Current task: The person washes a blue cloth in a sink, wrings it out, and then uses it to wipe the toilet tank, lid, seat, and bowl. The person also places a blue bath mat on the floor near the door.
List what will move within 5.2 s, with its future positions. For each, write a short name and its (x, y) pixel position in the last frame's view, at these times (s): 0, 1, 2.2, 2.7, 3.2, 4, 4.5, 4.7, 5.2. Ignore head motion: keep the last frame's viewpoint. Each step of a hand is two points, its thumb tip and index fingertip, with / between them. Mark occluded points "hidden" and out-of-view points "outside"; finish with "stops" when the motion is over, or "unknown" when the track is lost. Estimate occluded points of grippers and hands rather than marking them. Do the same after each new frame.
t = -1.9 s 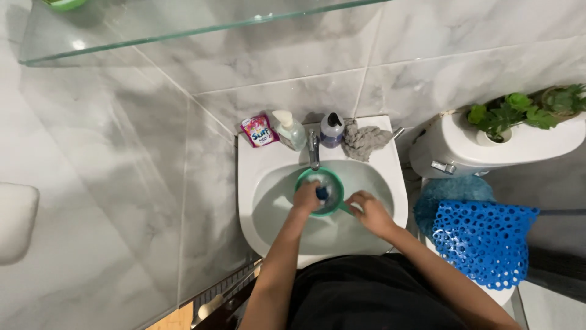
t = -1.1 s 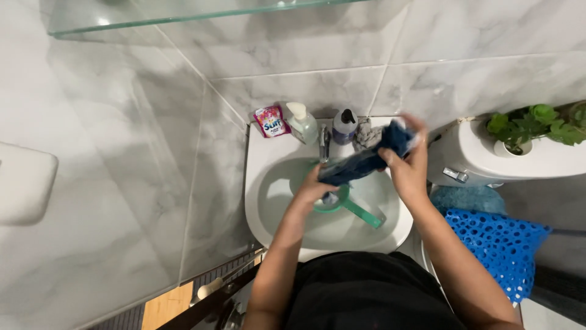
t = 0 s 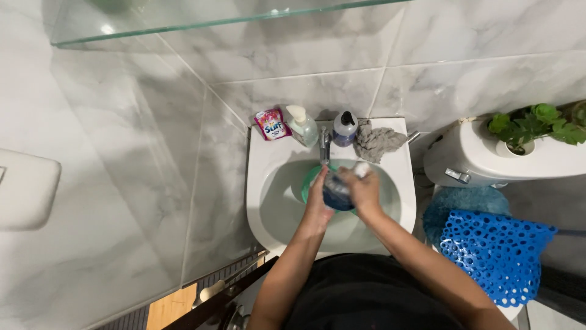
dark blue cloth: (339, 191) (326, 193) (332, 196) stops
blue perforated bath mat: (494, 254) (494, 254) (494, 254) (494, 254) (494, 254) (494, 254) (494, 254) (494, 254) (500, 240)
left hand: (324, 166)/(330, 169) (331, 187)/(323, 184) (328, 167)/(329, 171) (318, 169)/(322, 169) (327, 166)/(324, 162) (343, 205)/(340, 184) (462, 275)/(469, 270) (486, 291)/(490, 287) (512, 285)/(516, 280)
right hand: (339, 175)/(347, 178) (346, 208)/(337, 204) (334, 170)/(334, 172) (330, 163)/(325, 164) (338, 149)/(332, 139) (357, 224)/(345, 203) (457, 271)/(464, 263) (498, 296)/(502, 291) (514, 284)/(515, 289)

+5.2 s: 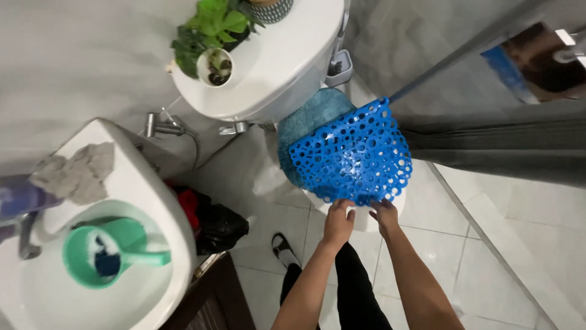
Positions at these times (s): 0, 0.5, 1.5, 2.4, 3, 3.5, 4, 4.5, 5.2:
blue perforated bath mat: (353, 156) (360, 155) (293, 314) outside outside (224, 324) (211, 309) (211, 309) (234, 298)
left hand: (354, 214)/(354, 206) (358, 210)/(359, 199) (231, 284)/(267, 274) outside outside (250, 328)/outside (247, 298)/(246, 312) (255, 329)/outside (242, 329)/outside
right hand: (371, 200)/(383, 198) (380, 189)/(388, 191) outside outside outside (190, 303)/(188, 306) (214, 274)/(209, 270) (241, 253)/(234, 246) (225, 277)/(206, 263)

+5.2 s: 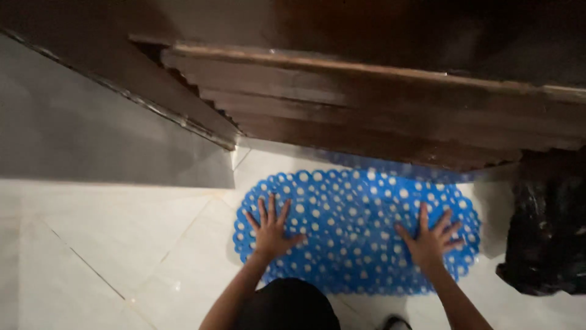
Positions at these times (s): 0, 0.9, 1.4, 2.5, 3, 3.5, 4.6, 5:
blue perforated bath mat: (355, 231) (329, 222) (337, 221) outside stops
left hand: (309, 237)/(290, 199) (283, 223)/(269, 184) (292, 220)/(278, 180) (507, 116)/(523, 96) unknown
right hand: (398, 228)/(427, 203) (376, 205)/(407, 189) (381, 210)/(424, 198) outside unknown

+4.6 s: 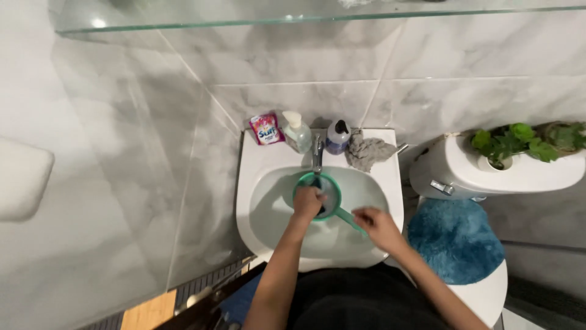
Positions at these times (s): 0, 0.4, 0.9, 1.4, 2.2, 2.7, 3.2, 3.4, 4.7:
dark blue cloth: (318, 194) (322, 186) (355, 169) (332, 185) (329, 188) (327, 181) (323, 203) (322, 209) (343, 194)
left hand: (323, 197)/(321, 197) (336, 188)/(317, 167) (334, 198)/(319, 188) (333, 203)/(324, 178) (312, 167)/(317, 170) (342, 164)/(335, 179) (343, 195)/(334, 199) (340, 195)/(332, 198) (331, 155)/(330, 177)
right hand: (353, 218)/(352, 213) (321, 184)/(318, 172) (370, 143)/(385, 131) (338, 164)/(337, 175) (327, 162)/(335, 174) (305, 209)/(310, 211) (299, 222)/(298, 222) (300, 219)/(302, 224) (330, 178)/(339, 186)

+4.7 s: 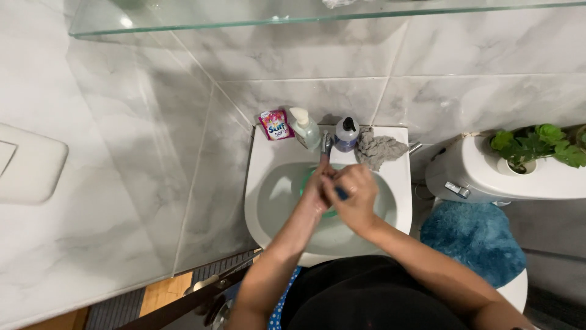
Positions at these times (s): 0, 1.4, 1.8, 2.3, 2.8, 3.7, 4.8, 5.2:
dark blue cloth: (340, 192) (336, 205) (339, 198) (371, 192) (381, 196) (435, 204) (450, 200) (460, 179)
left hand: (332, 153)/(329, 175) (327, 171)/(330, 188) (328, 162)/(328, 189) (356, 200)/(349, 171) (376, 182)/(373, 170) (417, 195)/(407, 190) (391, 175)/(391, 174) (367, 142)/(364, 156)
right hand: (326, 175)/(334, 183) (348, 212)/(349, 202) (334, 212)/(345, 193) (380, 161)/(382, 161) (392, 191)/(396, 175) (469, 218)/(473, 207) (512, 201)/(505, 199) (564, 190)/(563, 189)

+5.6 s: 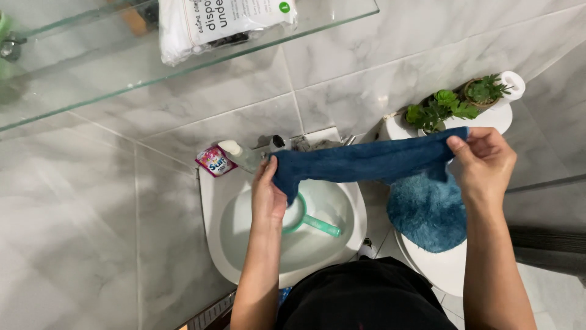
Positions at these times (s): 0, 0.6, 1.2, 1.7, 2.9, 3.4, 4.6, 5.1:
dark blue cloth: (366, 162) (368, 165) (349, 175) (366, 190) (426, 229) (467, 277) (452, 249) (495, 249)
fluffy teal mat: (427, 211) (427, 211) (427, 211) (427, 211) (427, 211) (427, 211) (427, 211) (474, 211)
left hand: (272, 162)/(272, 159) (264, 170)/(258, 162) (337, 183)/(353, 169) (347, 194)/(336, 177) (419, 246)/(415, 228) (429, 271)/(421, 267) (453, 243)/(445, 241) (465, 235)/(464, 209)
right hand: (452, 140)/(462, 134) (474, 135)/(486, 135) (346, 186)/(367, 165) (388, 183)/(400, 166) (440, 248)/(435, 235) (496, 271)/(491, 275) (455, 231)/(459, 238) (500, 250)/(501, 245)

